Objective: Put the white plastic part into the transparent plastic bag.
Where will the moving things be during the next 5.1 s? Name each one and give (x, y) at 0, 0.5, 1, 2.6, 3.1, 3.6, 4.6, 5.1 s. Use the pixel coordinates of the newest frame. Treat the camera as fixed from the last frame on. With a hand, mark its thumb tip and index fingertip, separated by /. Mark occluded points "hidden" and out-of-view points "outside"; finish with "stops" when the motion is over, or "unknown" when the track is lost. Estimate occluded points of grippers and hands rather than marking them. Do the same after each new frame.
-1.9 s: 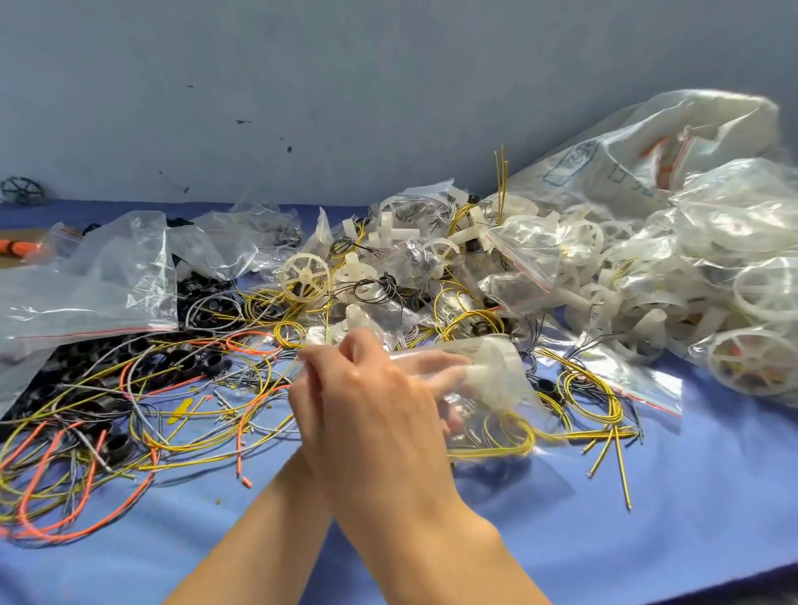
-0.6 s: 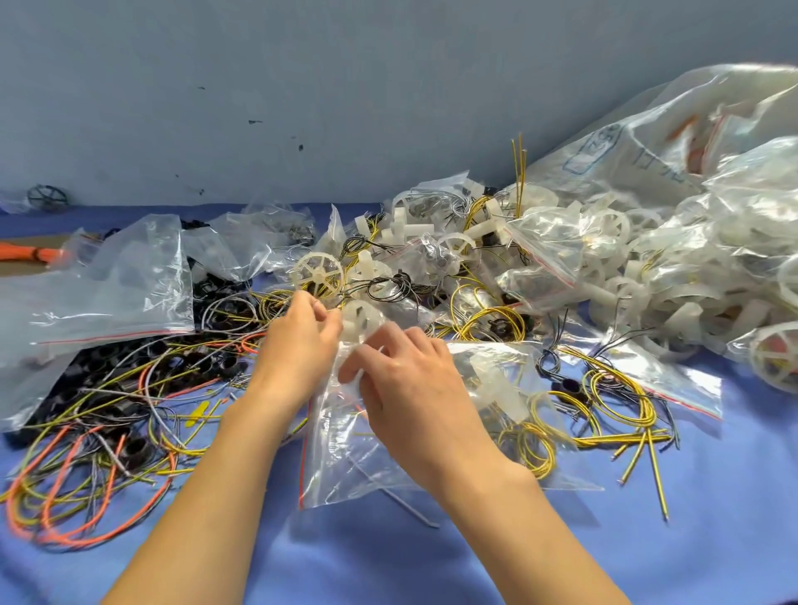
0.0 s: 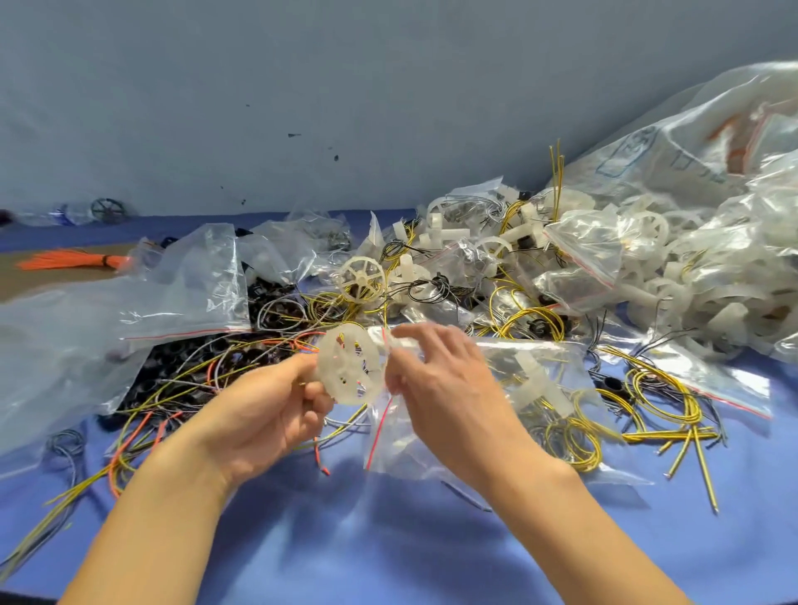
large clear zip bag with yellow coils: (486, 414) (509, 400) (501, 408) (517, 426) (506, 437) (481, 446) (473, 442) (473, 442)
white plastic wheel part: (349, 364) (406, 392) hidden (573, 385) (542, 406) (514, 425) stops
left hand: (326, 361)/(336, 360) (391, 373)/(410, 371) (438, 397)/(443, 397) (382, 333)/(432, 358) unknown
right hand: (410, 387)/(393, 380) (425, 344)/(412, 342) (428, 365)/(403, 356) (388, 400)/(411, 385) (382, 369)/(395, 376) (416, 347)/(414, 359) (510, 268)/(491, 268) (575, 303)/(555, 302)

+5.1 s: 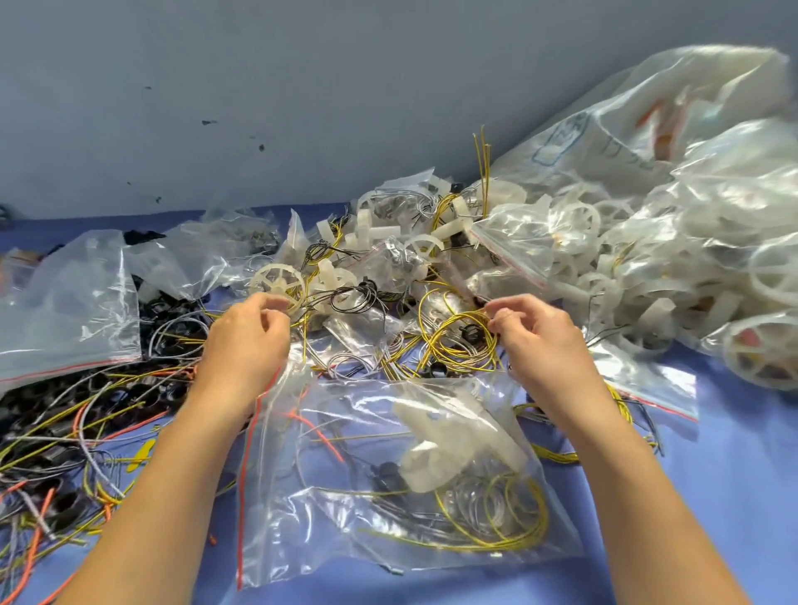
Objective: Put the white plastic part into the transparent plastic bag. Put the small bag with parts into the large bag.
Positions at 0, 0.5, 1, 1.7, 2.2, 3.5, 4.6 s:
small zip bag with parts: (511, 250) (511, 250) (511, 250) (544, 207) (454, 278) (308, 279) (309, 324)
left hand: (271, 313)/(288, 303) (433, 313)/(438, 309) (501, 309)/(488, 316) (564, 102)/(571, 130) (360, 279)/(354, 272) (301, 368)/(325, 356) (315, 380)/(341, 353)
right hand: (501, 310)/(480, 310) (525, 331)/(504, 332) (557, 329)/(533, 329) (565, 248)/(639, 209) (450, 298)/(429, 299) (344, 356)/(319, 339) (341, 357)/(328, 363)

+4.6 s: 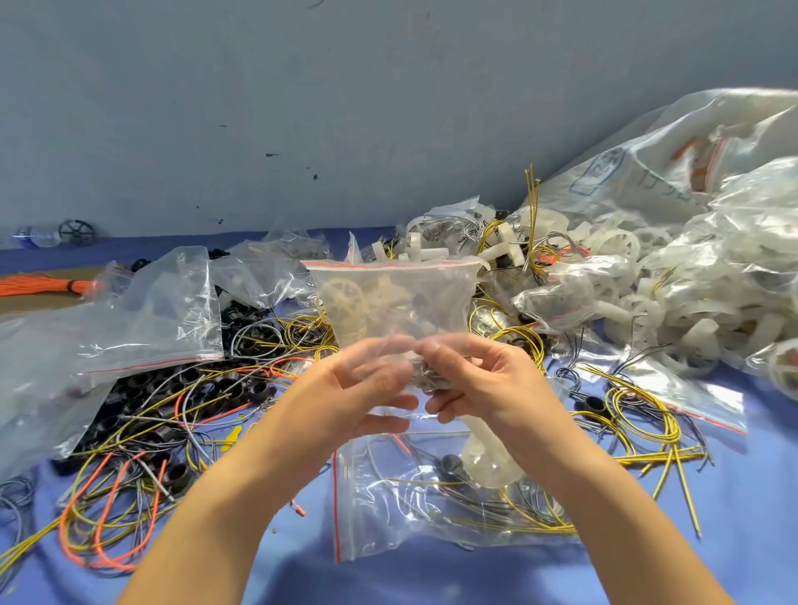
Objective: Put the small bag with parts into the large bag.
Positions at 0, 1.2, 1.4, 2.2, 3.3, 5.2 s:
large clear zip bag with yellow coils: (449, 486) (449, 486) (449, 486) (449, 486) (481, 452) (438, 477)
small zip bag with parts: (397, 324) (403, 358) (364, 376) (268, 408) (325, 449) (438, 485)
left hand: (408, 368)/(424, 349) (404, 390)/(416, 349) (355, 399)/(367, 355) (250, 445)/(239, 414) (306, 464)/(322, 446) (370, 434)/(396, 425)
right hand: (429, 351)/(414, 357) (418, 369)/(413, 361) (390, 376)/(374, 365) (313, 396)/(282, 393) (387, 402)/(364, 410) (364, 376)/(370, 364)

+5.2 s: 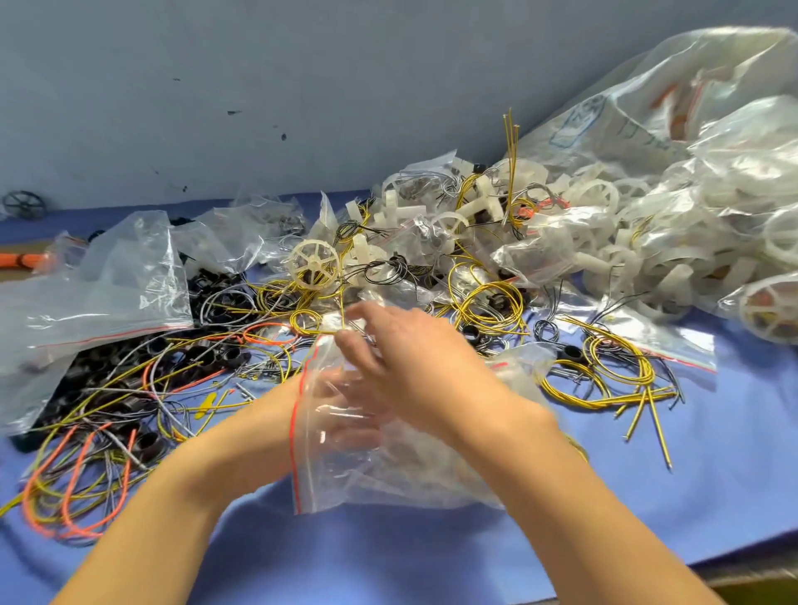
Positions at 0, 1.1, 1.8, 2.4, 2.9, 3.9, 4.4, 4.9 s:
large clear zip bag with yellow coils: (418, 430) (402, 241) (450, 266) (473, 284) (465, 294) (455, 305) (446, 311) (440, 312)
small zip bag with parts: (418, 437) (413, 280) (453, 317) (488, 345) (484, 346) (481, 350) (475, 348) (467, 335)
left hand: (347, 392)/(374, 382) (308, 151)/(318, 140) (328, 179)/(337, 148) (396, 201)/(393, 149) (399, 209)/(399, 179) (404, 223)/(407, 204) (387, 216)/(392, 215) (385, 225)/(391, 221)
right hand: (336, 331)/(344, 320) (478, 153)/(465, 163) (567, 153)/(529, 166) (412, 178)/(417, 158) (404, 200)/(401, 210) (423, 189)/(412, 217) (420, 205)/(422, 222) (449, 209)/(444, 214)

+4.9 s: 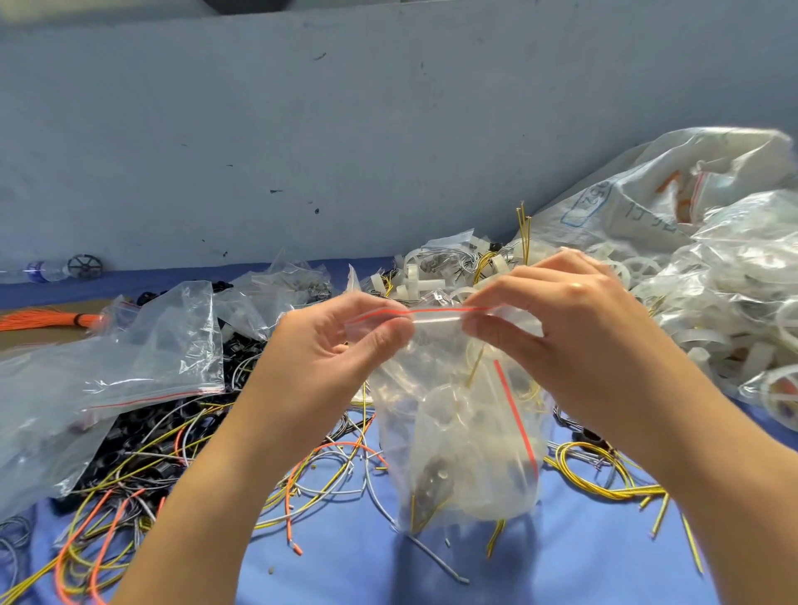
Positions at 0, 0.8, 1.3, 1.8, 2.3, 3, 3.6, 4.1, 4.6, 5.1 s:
large clear zip bag with yellow coils: (459, 418) (455, 419) (449, 422) (446, 427) (434, 418) (421, 431) (419, 444) (429, 444) (441, 439) (484, 409)
small zip bag with parts: (484, 430) (477, 433) (474, 438) (473, 449) (459, 446) (450, 460) (449, 470) (455, 469) (464, 463) (506, 430)
left hand: (411, 329)/(416, 322) (418, 336)/(417, 340) (422, 337)/(419, 334) (416, 339)/(421, 348) (420, 323)/(409, 335) (438, 317)/(443, 329) (444, 316)/(446, 332) (452, 310)/(453, 323) (474, 308)/(466, 323) (436, 354)/(435, 361)
right hand: (466, 317)/(462, 316) (469, 313)/(451, 313) (448, 317)/(434, 303) (455, 322)/(450, 315) (456, 316)/(456, 289) (443, 316)/(459, 314) (432, 335)/(424, 276) (441, 330)/(426, 314) (462, 289)/(445, 318) (560, 283)/(547, 292)

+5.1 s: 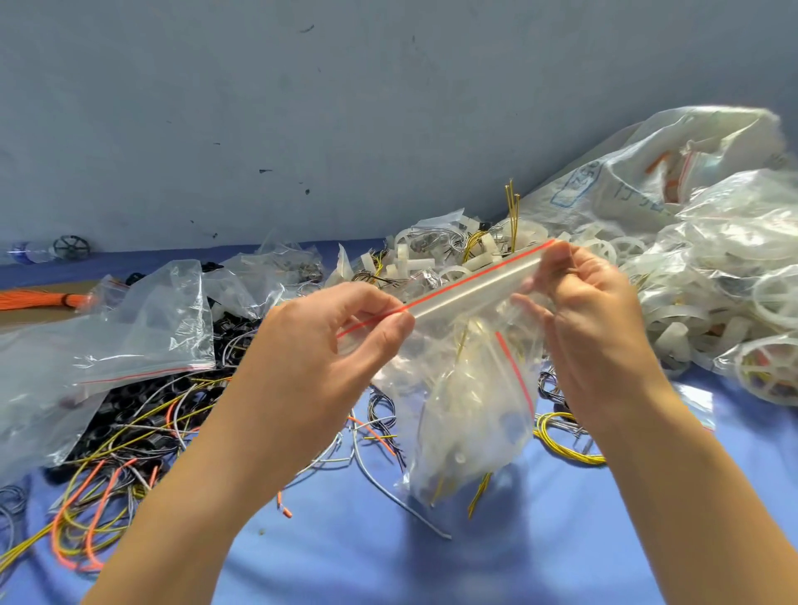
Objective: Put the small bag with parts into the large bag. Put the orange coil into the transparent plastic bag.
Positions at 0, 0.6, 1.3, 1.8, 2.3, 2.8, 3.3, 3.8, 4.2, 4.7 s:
large clear zip bag with yellow coils: (464, 374) (445, 363) (405, 384) (399, 348) (493, 393) (543, 272) outside hidden hidden hidden
small zip bag with parts: (484, 393) (467, 389) (425, 415) (409, 390) (509, 401) (565, 257) hidden hidden hidden hidden
empty clear zip bag: (147, 327) (147, 327) (147, 327) (147, 327) (147, 327) (147, 327) (147, 327) (147, 327) (147, 327) (52, 322)
left hand: (415, 318)/(415, 326) (362, 283)/(341, 301) (337, 256)/(325, 282) (289, 221)/(293, 243) (516, 493)/(487, 363) (624, 339)/(561, 345) outside/(768, 197) (362, 337)/(360, 320) (211, 378)/(221, 368) (159, 360)/(170, 361)
right hand: (541, 254)/(527, 261) (560, 246)/(549, 249) (463, 292)/(459, 293) (528, 232)/(541, 259) (558, 248)/(559, 272) (795, 250)/(778, 251) outside (454, 325)/(439, 313) (319, 361)/(298, 356) (313, 370)/(289, 366)

